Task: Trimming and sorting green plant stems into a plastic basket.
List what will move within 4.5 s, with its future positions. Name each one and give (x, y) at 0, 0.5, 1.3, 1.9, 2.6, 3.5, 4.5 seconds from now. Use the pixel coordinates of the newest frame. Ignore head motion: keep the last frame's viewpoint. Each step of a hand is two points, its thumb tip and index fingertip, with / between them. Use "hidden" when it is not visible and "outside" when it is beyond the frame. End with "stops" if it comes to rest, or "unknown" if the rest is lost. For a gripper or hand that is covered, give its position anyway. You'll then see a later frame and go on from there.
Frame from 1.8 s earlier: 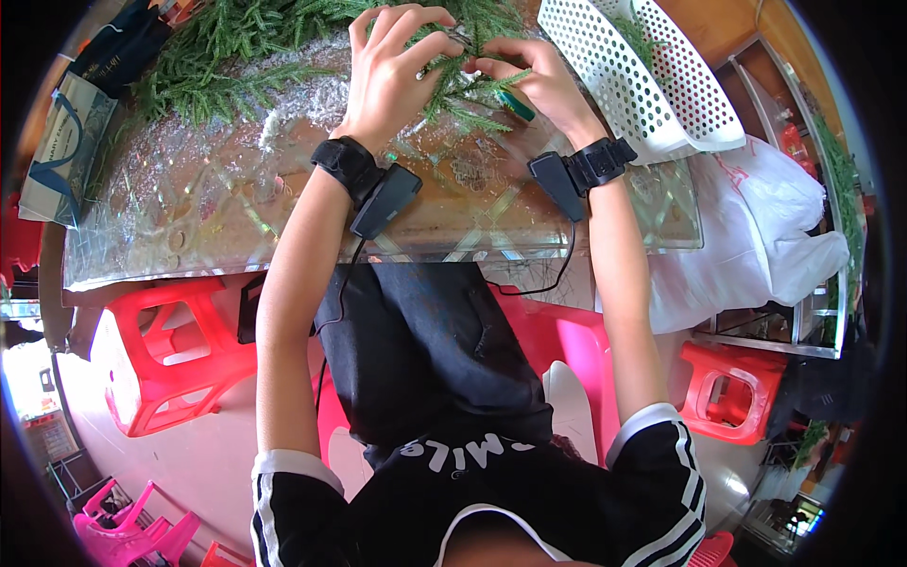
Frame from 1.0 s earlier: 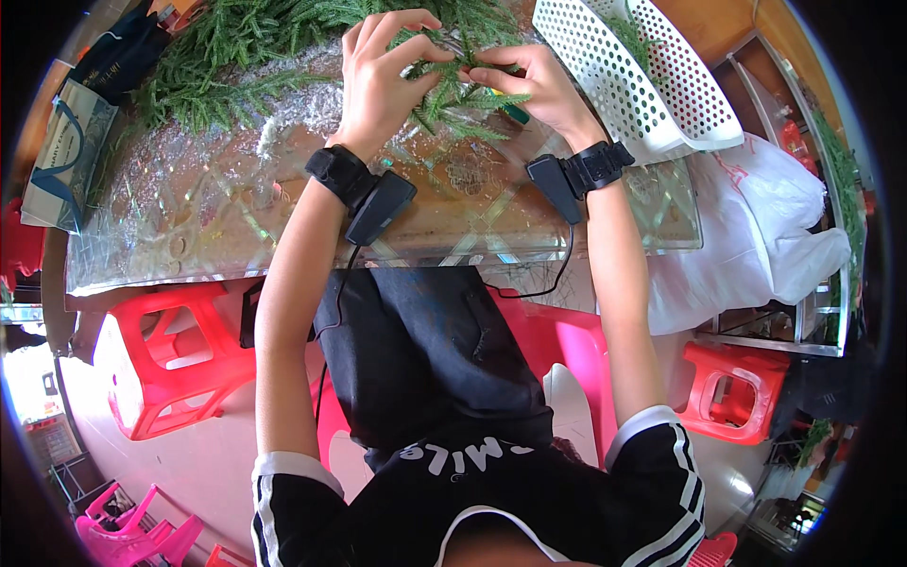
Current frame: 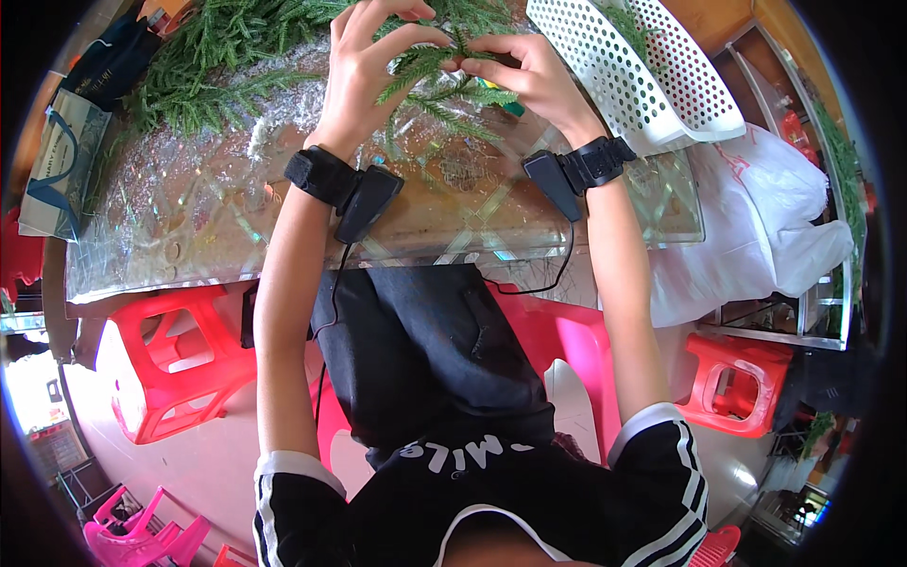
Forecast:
green pine sprig: (445, 77) (447, 87) (443, 75) (424, 78) (442, 62) (456, 76) (469, 90)
left hand: (444, 50)/(449, 27) (443, 59)/(445, 52) (447, 65)/(433, 51) (416, 75)/(437, 55) (444, 45)/(432, 35) (461, 42)/(458, 26) (435, 54)/(433, 44)
right hand: (467, 66)/(456, 61) (465, 77)/(453, 72) (470, 69)/(458, 56) (464, 65)/(451, 52) (495, 35)/outside (470, 52)/(465, 39) (481, 55)/(460, 57)

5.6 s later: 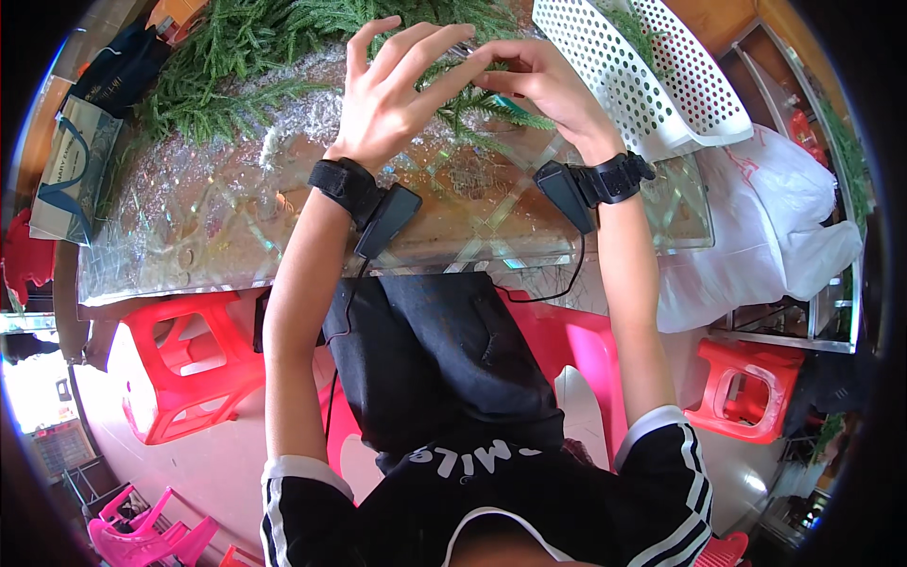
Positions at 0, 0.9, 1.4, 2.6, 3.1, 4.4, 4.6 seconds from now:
green pine sprig: (472, 99) (469, 94) (468, 92) (457, 90) (438, 98) (443, 93) (443, 91)
left hand: (444, 79)/(483, 56) (447, 74)/(480, 52) (449, 72)/(468, 51) (437, 74)/(442, 52) (444, 58)/(443, 68) (444, 57)/(454, 64) (457, 69)/(446, 62)
right hand: (479, 81)/(463, 66) (474, 71)/(463, 54) (478, 70)/(465, 60) (473, 69)/(459, 59) (468, 79)/(467, 75) (465, 70)/(459, 46) (470, 68)/(464, 37)

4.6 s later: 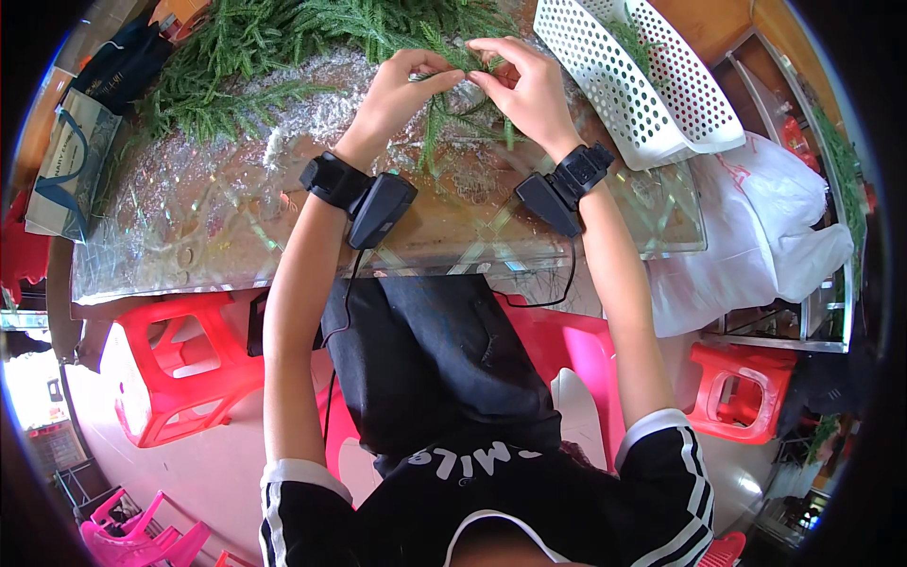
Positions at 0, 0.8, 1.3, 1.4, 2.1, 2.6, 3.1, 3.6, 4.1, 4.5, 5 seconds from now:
green pine sprig: (448, 96) (452, 94) (450, 96) (451, 99) (443, 88) (454, 91) (462, 106) (468, 109) (428, 61) stops
left hand: (462, 75)/(451, 69) (450, 69)/(455, 85) (441, 68)/(453, 81) (443, 69)/(454, 85) (451, 77)/(445, 73) (446, 77)/(439, 69) (450, 76)/(444, 65) (435, 77)/(441, 66) (411, 45)/(394, 41) (412, 49)/(392, 40) (418, 50)/(403, 25)
right hand: (475, 75)/(470, 45) (492, 69)/(481, 30) (473, 77)/(458, 49) (475, 77)/(460, 51) (465, 75)/(456, 58) (465, 74)/(459, 61) (473, 68)/(458, 74) (464, 72)/(450, 81) (507, 53)/(511, 57) (492, 58)/(496, 61) (494, 52)/(495, 52)

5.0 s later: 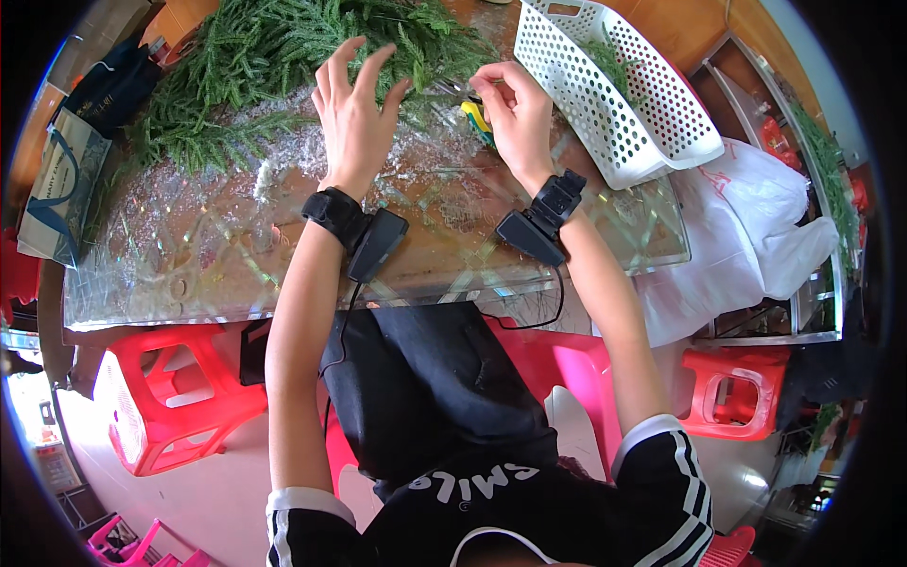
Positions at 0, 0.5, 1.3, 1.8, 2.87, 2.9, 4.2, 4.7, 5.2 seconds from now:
green pine sprig: (411, 88) (440, 99) (448, 105) (452, 110) (450, 100) (450, 100) (410, 97) (411, 93) (417, 87)
pliers with yellow and green handles: (473, 111) (473, 111) (473, 111) (473, 111) (473, 111) (473, 111) (472, 108) (480, 91) (506, 61)
left hand: (403, 82)/(388, 57) (426, 93)/(418, 82) (431, 103)/(429, 92) (436, 106)/(433, 91) (418, 103)/(418, 89) (418, 104)/(418, 90) (399, 80)/(378, 85) (396, 80)/(374, 85) (389, 78)/(375, 80)
right hand: (477, 81)/(477, 81) (506, 66)/(510, 63) (474, 78)/(467, 73) (479, 79)/(471, 75) (450, 106)/(485, 45) (450, 107)/(488, 42) (472, 123)/(488, 117) (478, 101)/(499, 107) (525, 57)/(504, 65)

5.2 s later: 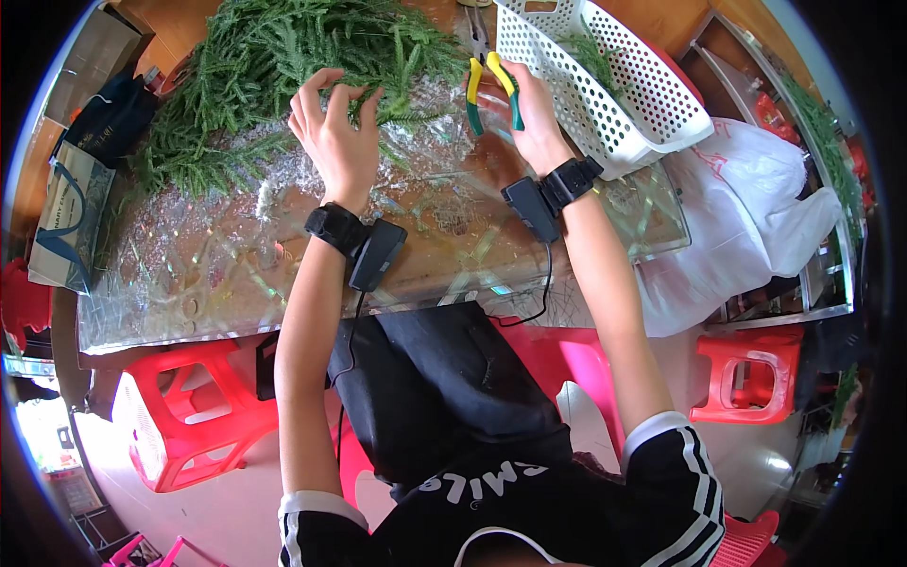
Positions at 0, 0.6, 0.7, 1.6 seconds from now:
pliers with yellow and green handles: (485, 65) (479, 65) (480, 67) (465, 74)
right hand: (505, 58)/(486, 69) (487, 62)/(468, 72) (489, 64)/(469, 73) (457, 93)/(474, 77)

